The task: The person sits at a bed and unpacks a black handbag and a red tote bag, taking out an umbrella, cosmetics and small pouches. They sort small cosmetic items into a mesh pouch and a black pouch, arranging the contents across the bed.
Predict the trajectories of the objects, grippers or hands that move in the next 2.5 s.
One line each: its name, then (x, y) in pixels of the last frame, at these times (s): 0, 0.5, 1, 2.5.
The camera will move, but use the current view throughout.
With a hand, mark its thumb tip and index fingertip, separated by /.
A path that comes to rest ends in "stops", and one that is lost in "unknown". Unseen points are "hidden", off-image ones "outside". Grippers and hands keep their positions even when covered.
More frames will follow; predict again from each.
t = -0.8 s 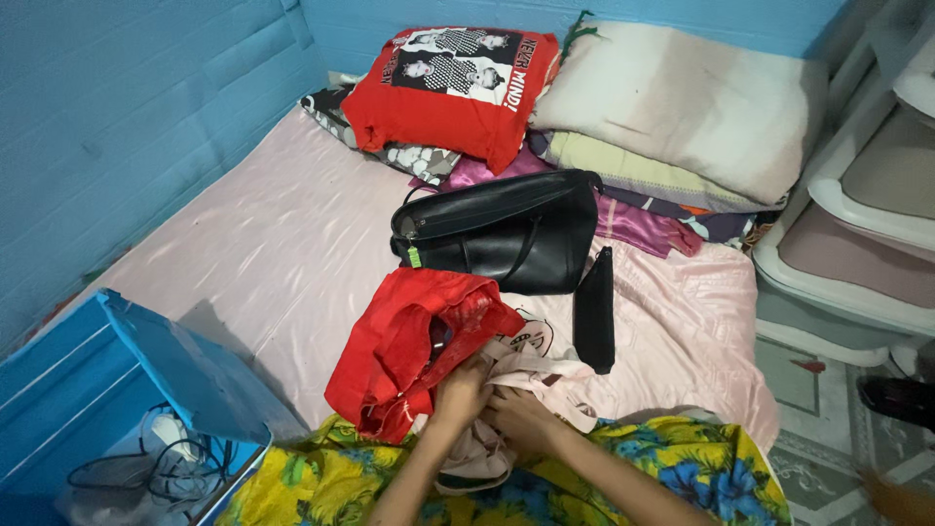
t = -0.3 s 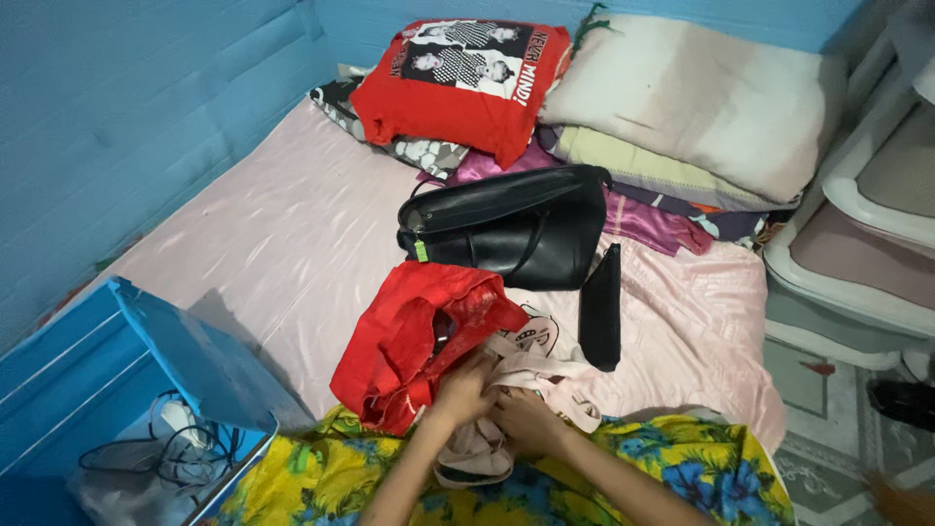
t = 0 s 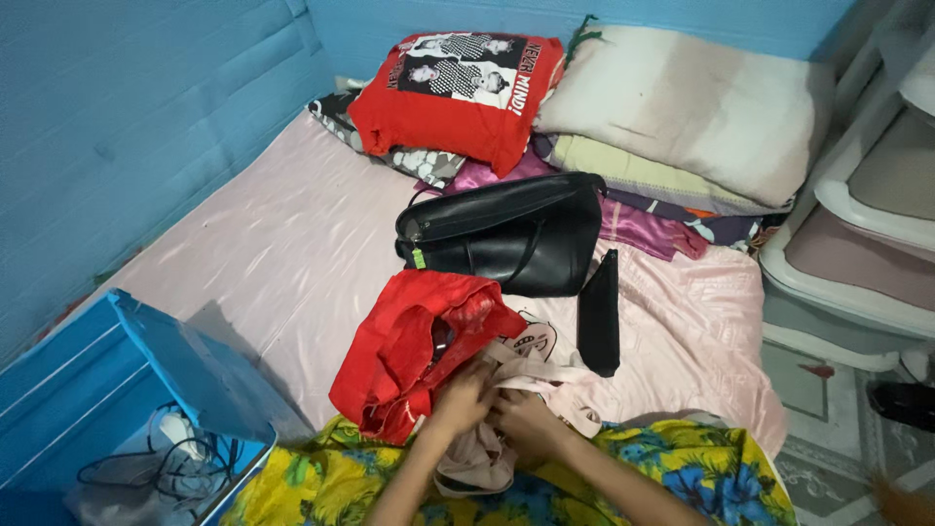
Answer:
pale pink printed cloth bag: (508, 405) (509, 403) (513, 399) (524, 431)
left hand: (493, 389)/(493, 367) (494, 380)/(494, 358) (499, 387)/(487, 355) (545, 376)/(539, 350)
right hand: (507, 444)/(491, 421) (495, 442)/(488, 414) (510, 396)/(494, 377) (517, 364)/(519, 333)

